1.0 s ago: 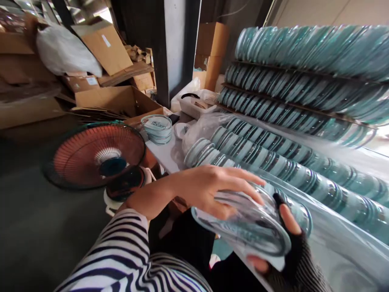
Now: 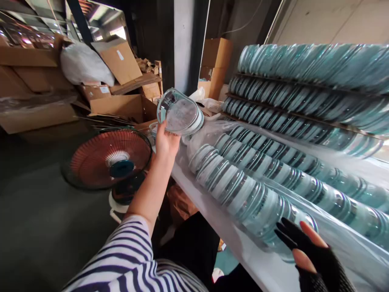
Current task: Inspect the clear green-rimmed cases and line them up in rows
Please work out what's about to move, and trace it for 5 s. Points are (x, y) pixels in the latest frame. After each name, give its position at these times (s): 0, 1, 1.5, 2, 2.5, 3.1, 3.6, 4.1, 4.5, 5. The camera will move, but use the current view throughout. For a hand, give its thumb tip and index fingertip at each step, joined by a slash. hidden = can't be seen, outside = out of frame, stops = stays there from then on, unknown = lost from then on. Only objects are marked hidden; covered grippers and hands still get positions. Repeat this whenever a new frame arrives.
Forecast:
clear green-rimmed case: (180, 114) (252, 165) (162, 117) (176, 126) stops
clear green-rimmed case: (293, 231) (293, 231) (293, 231) (293, 231) (309, 238) (333, 258) outside outside stops
clear green-rimmed case: hidden hidden hidden hidden hidden hidden (278, 220) (278, 220) (287, 220) (307, 243)
left hand: (165, 118)/(165, 113) (223, 159)/(213, 132) (154, 116)/(148, 110) (172, 115)/(153, 107) (273, 236)/(297, 222) (279, 256)/(264, 188) outside (269, 232)/(287, 227) (255, 205)/(263, 196) (250, 209)/(263, 206)

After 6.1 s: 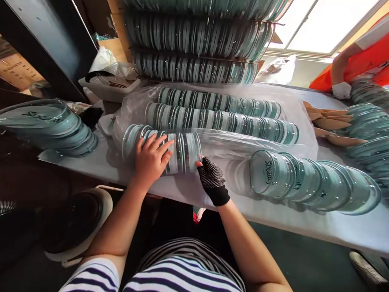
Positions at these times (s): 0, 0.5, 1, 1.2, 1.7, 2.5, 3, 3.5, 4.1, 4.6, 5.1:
clear green-rimmed case: (193, 152) (227, 150) (202, 172) (211, 166) (250, 168) (248, 168) (248, 168) (248, 168) (248, 168) hidden hidden
clear green-rimmed case: hidden (177, 157) (177, 157) (177, 157) (177, 157) (201, 161) (211, 175) (217, 173) (229, 167) stops
clear green-rimmed case: hidden hidden hidden hidden hidden (155, 152) (155, 152) (155, 152) (155, 152) (177, 155) (195, 156)
clear green-rimmed case: hidden hidden hidden hidden hidden hidden hidden hidden (131, 147) (155, 154) (162, 155)
left hand: (171, 152)/(173, 142) (180, 171)/(171, 143) (187, 165)/(208, 161) (201, 172)/(210, 163) (225, 195)/(232, 179) (193, 187)/(191, 166) (187, 183)/(183, 161) (202, 170)/(193, 154) (184, 176)/(185, 159) (156, 157)/(153, 143) (167, 162)/(159, 143)
right hand: (197, 161)/(194, 156) (237, 174)/(232, 180) (223, 204)/(214, 195) (229, 199)/(226, 190) (251, 184)/(257, 179) (210, 175)/(223, 161) (212, 204)/(218, 200) (221, 196)/(244, 178) (218, 191)/(220, 183) (170, 173)/(185, 151) (203, 167)/(211, 152)

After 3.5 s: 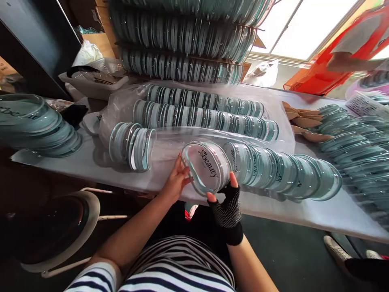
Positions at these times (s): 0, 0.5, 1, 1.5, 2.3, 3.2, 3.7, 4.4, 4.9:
clear green-rimmed case: (205, 168) (217, 162) (217, 162) (217, 162) (217, 162) (217, 162) hidden hidden hidden
clear green-rimmed case: (143, 149) (143, 149) (166, 151) (184, 153) (189, 162) (209, 163) stops
clear green-rimmed case: hidden (118, 143) (143, 150) (151, 152) (152, 152) (165, 153) (167, 163) (193, 159) (181, 149)
left hand: (191, 165)/(183, 150) (172, 171)/(174, 155) (144, 153)/(141, 140) (156, 159)/(148, 140) (155, 183)/(149, 177) unknown
right hand: (209, 189)/(230, 171) (206, 185)/(208, 177) (160, 170)/(175, 147) (192, 163)/(200, 148) (187, 188)/(191, 180) (163, 171)/(178, 148) (170, 186)/(185, 166) (204, 194)/(209, 182) (207, 197)/(208, 187)

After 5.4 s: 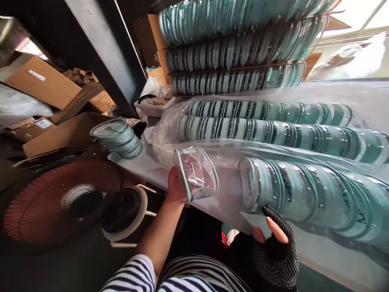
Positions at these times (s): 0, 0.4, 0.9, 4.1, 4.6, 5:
clear green-rimmed case: (197, 173) (202, 167) (227, 179) hidden hidden hidden
row of clear green-rimmed cases: (277, 135) (277, 135) (277, 135) hidden (277, 193) (283, 183)
left hand: (174, 164)/(194, 164) (186, 174)/(185, 160) (220, 194)/(207, 165) unknown
right hand: (254, 227)/(261, 214) (256, 228)/(261, 216) (302, 243)/(316, 233) unknown

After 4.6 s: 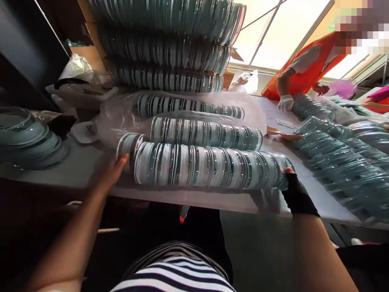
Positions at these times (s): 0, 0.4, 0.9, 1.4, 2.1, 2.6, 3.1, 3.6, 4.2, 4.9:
row of clear green-rimmed cases: (208, 167) (209, 159) (198, 156) stops
clear green-rimmed case: (128, 151) (127, 152) (124, 151) (108, 154) (128, 145) (127, 137) (142, 127) stops
clear green-rimmed case: hidden hidden (145, 159) (145, 159) (145, 159) (145, 159) (145, 159) (147, 157) (111, 150) (124, 134)
left hand: (124, 157)/(123, 161) (123, 164)/(114, 142) (113, 156)/(107, 144) (115, 176)/(122, 173) (128, 160)/(117, 145) (123, 153)/(107, 137) (143, 137)/(138, 127) (141, 159)/(142, 149) (104, 161)/(86, 142) (131, 147)/(119, 126)

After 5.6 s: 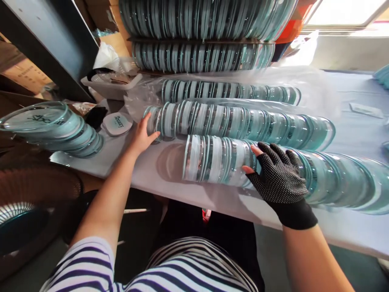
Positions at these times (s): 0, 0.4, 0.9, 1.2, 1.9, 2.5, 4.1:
clear green-rimmed case: (193, 157) (196, 156) (170, 153) (173, 152) (150, 162) stops
clear green-rimmed case: hidden hidden (210, 157) (210, 157) (210, 157) (212, 155) (72, 144)
left hand: (158, 134)/(150, 114) (201, 179)/(203, 155) (165, 165)/(161, 145) (170, 167)/(173, 149) (194, 185)/(188, 169) (204, 170)/(205, 151) outside
right hand: (243, 164)/(249, 147) (230, 171)/(234, 149) (219, 176)/(217, 159) (220, 176)/(218, 158) (225, 173)/(229, 150) (230, 174)/(232, 159) unknown

